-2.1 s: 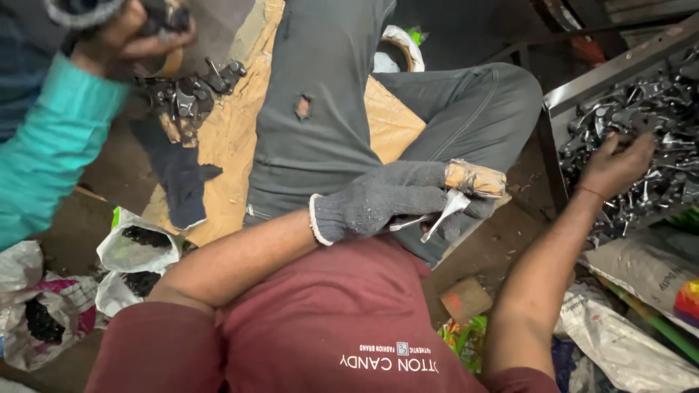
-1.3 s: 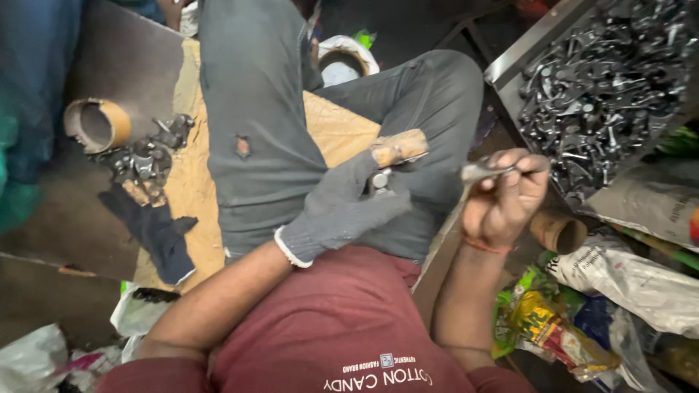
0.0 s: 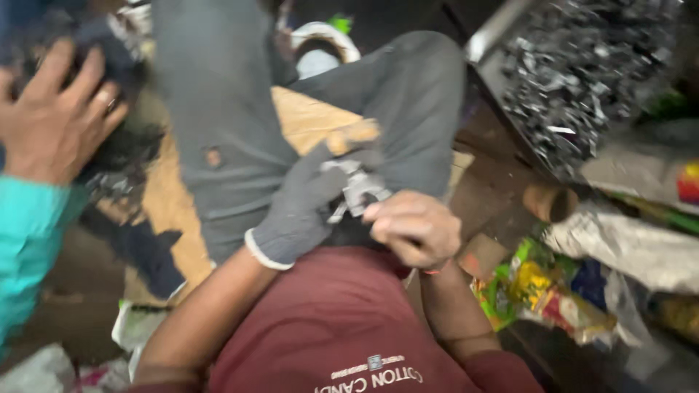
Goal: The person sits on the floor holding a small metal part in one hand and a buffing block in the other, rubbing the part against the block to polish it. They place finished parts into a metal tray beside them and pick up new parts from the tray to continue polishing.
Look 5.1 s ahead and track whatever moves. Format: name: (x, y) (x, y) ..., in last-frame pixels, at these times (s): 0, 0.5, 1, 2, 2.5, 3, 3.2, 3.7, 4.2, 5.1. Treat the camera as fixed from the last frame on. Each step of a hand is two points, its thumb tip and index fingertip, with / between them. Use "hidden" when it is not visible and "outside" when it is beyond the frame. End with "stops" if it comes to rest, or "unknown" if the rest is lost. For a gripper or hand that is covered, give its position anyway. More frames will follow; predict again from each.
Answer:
bunch of metal fork parts: (349, 188) (348, 205) (345, 185) (348, 194) (343, 190) (332, 190) (324, 204) (343, 195) (340, 189) (338, 208)
metal fork part: hidden hidden (517, 108) (414, 188) (411, 189) (404, 191) (430, 173) (547, 58) (540, 62) (382, 196)
left hand: (344, 174)/(363, 134) (358, 195)/(375, 156) (368, 203)/(377, 149) (371, 216)/(373, 161) (367, 214)/(371, 154) (351, 190)/(357, 143) (345, 188)/(354, 150) (362, 209)/(372, 156) (361, 193)/(371, 168) (373, 221)/(370, 174)
right hand: (378, 229)/(388, 229) (517, 82)/(529, 82) (530, 120)/(524, 115) (413, 176)/(414, 159) (409, 179)/(416, 161) (417, 184)/(416, 166) (457, 158)/(444, 148) (542, 63)/(551, 45) (527, 66)/(542, 42) (378, 199)/(415, 172)

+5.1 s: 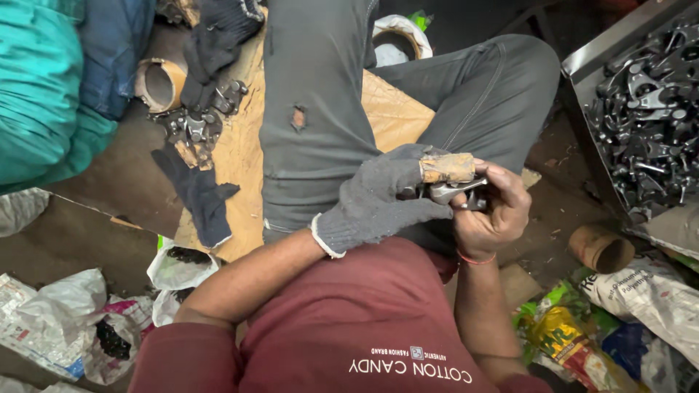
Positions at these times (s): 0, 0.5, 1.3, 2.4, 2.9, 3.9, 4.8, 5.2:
bunch of metal fork parts: (411, 192) (420, 184) (420, 191) (424, 186) (413, 159) hidden hidden hidden
metal fork part: (453, 191) (463, 185) (457, 190) (482, 197) (456, 160) (492, 97) outside outside
left hand: (444, 213)/(453, 164) (445, 207)/(461, 159) (442, 189)/(468, 159) (446, 197)/(468, 171) (443, 156)/(456, 135) (448, 17)/(443, 17) outside outside
right hand: (448, 193)/(496, 173) (462, 190)/(506, 189) (440, 206)/(459, 215) (453, 208)/(503, 190) (446, 177)/(460, 153) (480, 108)/(489, 92) outside/(477, 12) outside

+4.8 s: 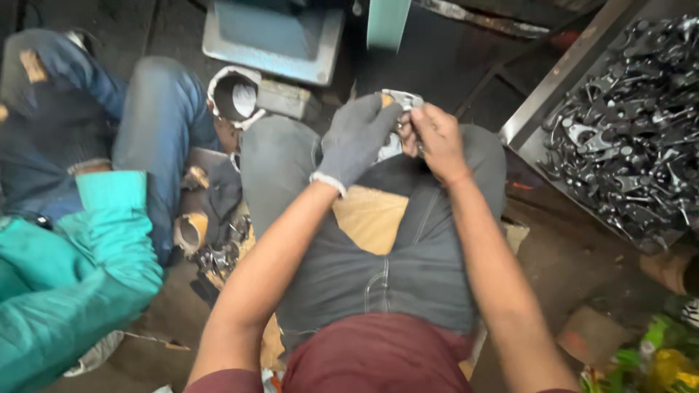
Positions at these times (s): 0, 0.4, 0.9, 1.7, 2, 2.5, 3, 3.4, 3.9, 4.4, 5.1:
metal fork part: (402, 100) (379, 68) (388, 104) hidden hidden hidden hidden hidden hidden hidden hidden
metal fork part: hidden hidden hidden (408, 118) (402, 125) (402, 136) (410, 127) (382, 92) (388, 72) hidden hidden
left hand: (392, 111)/(389, 120) (380, 74)/(387, 81) (389, 104)/(379, 101) (407, 115)/(405, 110) (394, 113)/(403, 107) (392, 138)/(398, 130) (401, 134)/(402, 133) (377, 96)/(376, 101) (386, 78)/(385, 79) (395, 134)/(388, 130) (390, 155)/(386, 152)
right hand: (415, 114)/(405, 126) (393, 67)/(386, 85) (423, 94)/(424, 89) (396, 129)/(406, 104) (394, 133)/(403, 98) (397, 148)/(413, 128) (411, 136)/(419, 131) (390, 96)/(384, 111) (396, 71)/(391, 83) (532, 141)/(556, 123) (531, 148)/(556, 125)

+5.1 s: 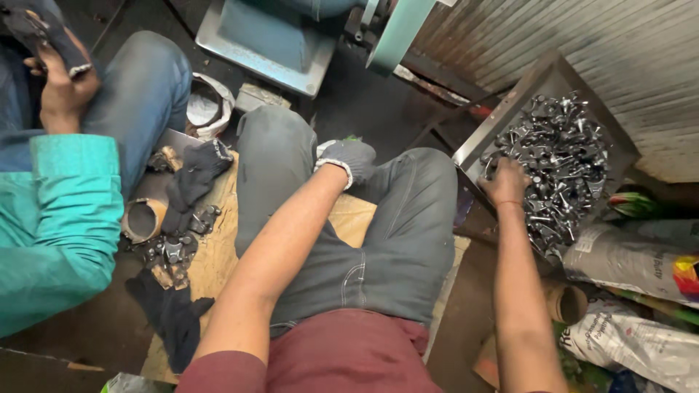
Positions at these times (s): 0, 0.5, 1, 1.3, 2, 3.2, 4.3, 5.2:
metal fork part: hidden (502, 159) (407, 168) (408, 166) (365, 99) hidden hidden hidden
metal fork part: hidden hidden hidden hidden hidden (484, 154) (388, 117) (365, 103)
left hand: (369, 166)/(363, 164) (388, 168)/(382, 165) (406, 168)/(418, 153) (407, 166)/(417, 156) (365, 101)/(356, 106) (394, 151)/(388, 139) (385, 122)/(389, 115) (367, 105)/(357, 111)
right hand: (476, 176)/(494, 159) (493, 158)/(505, 147) (407, 182)/(422, 163) (409, 181)/(423, 166) (374, 100)/(364, 111) (471, 161)/(485, 144) (392, 131)/(395, 131) (372, 109)/(366, 122)

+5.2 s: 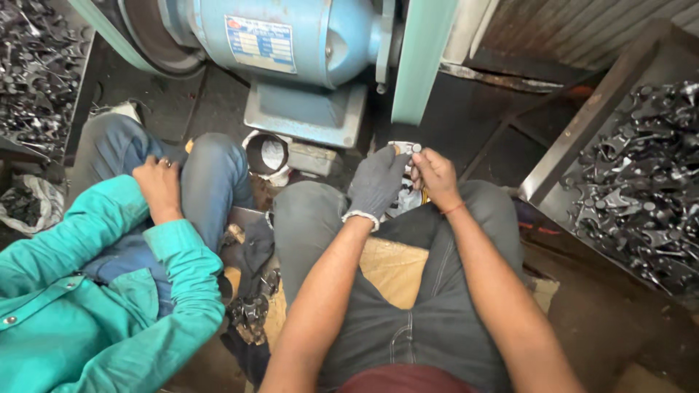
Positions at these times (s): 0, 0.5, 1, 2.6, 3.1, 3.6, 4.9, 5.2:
metal fork part: (405, 147) (419, 148) hidden hidden hidden hidden hidden hidden
left hand: (406, 153)/(397, 158) (412, 155)/(409, 157) (437, 193)/(427, 190) (430, 209)/(427, 206) unknown
right hand: (414, 151)/(412, 165) (431, 155)/(433, 158) (563, 174)/(577, 174) (591, 168)/(614, 163) unknown

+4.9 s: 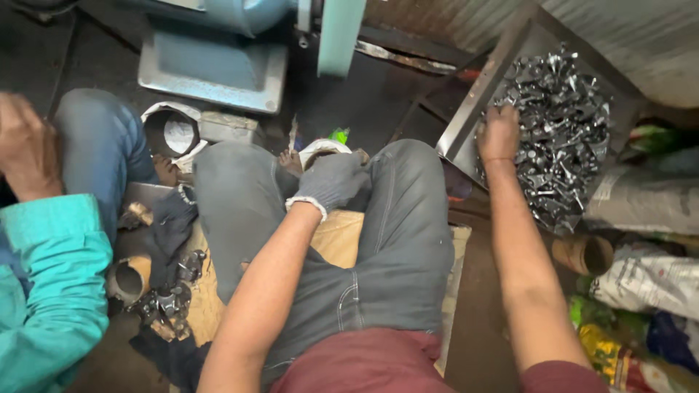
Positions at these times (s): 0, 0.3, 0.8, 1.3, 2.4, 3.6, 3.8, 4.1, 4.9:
metal fork part: hidden (433, 146) (380, 169) (377, 168) (337, 116) (348, 117) (337, 110) (328, 99) hidden
left hand: (362, 174)/(362, 163) (378, 171)/(377, 140) (374, 181)/(380, 163) (376, 176)/(374, 162) (338, 120)/(334, 125) (341, 121)/(344, 112) (334, 113)/(332, 115) (329, 99)/(335, 110) (348, 153)/(338, 146)
right hand: (481, 119)/(487, 104) (440, 140)/(444, 131) (395, 171)/(389, 157) (394, 170)/(388, 158) (353, 121)/(347, 120) (353, 127)/(358, 117) (349, 112)/(348, 110) (343, 91)/(341, 101) (472, 170)/(491, 162)

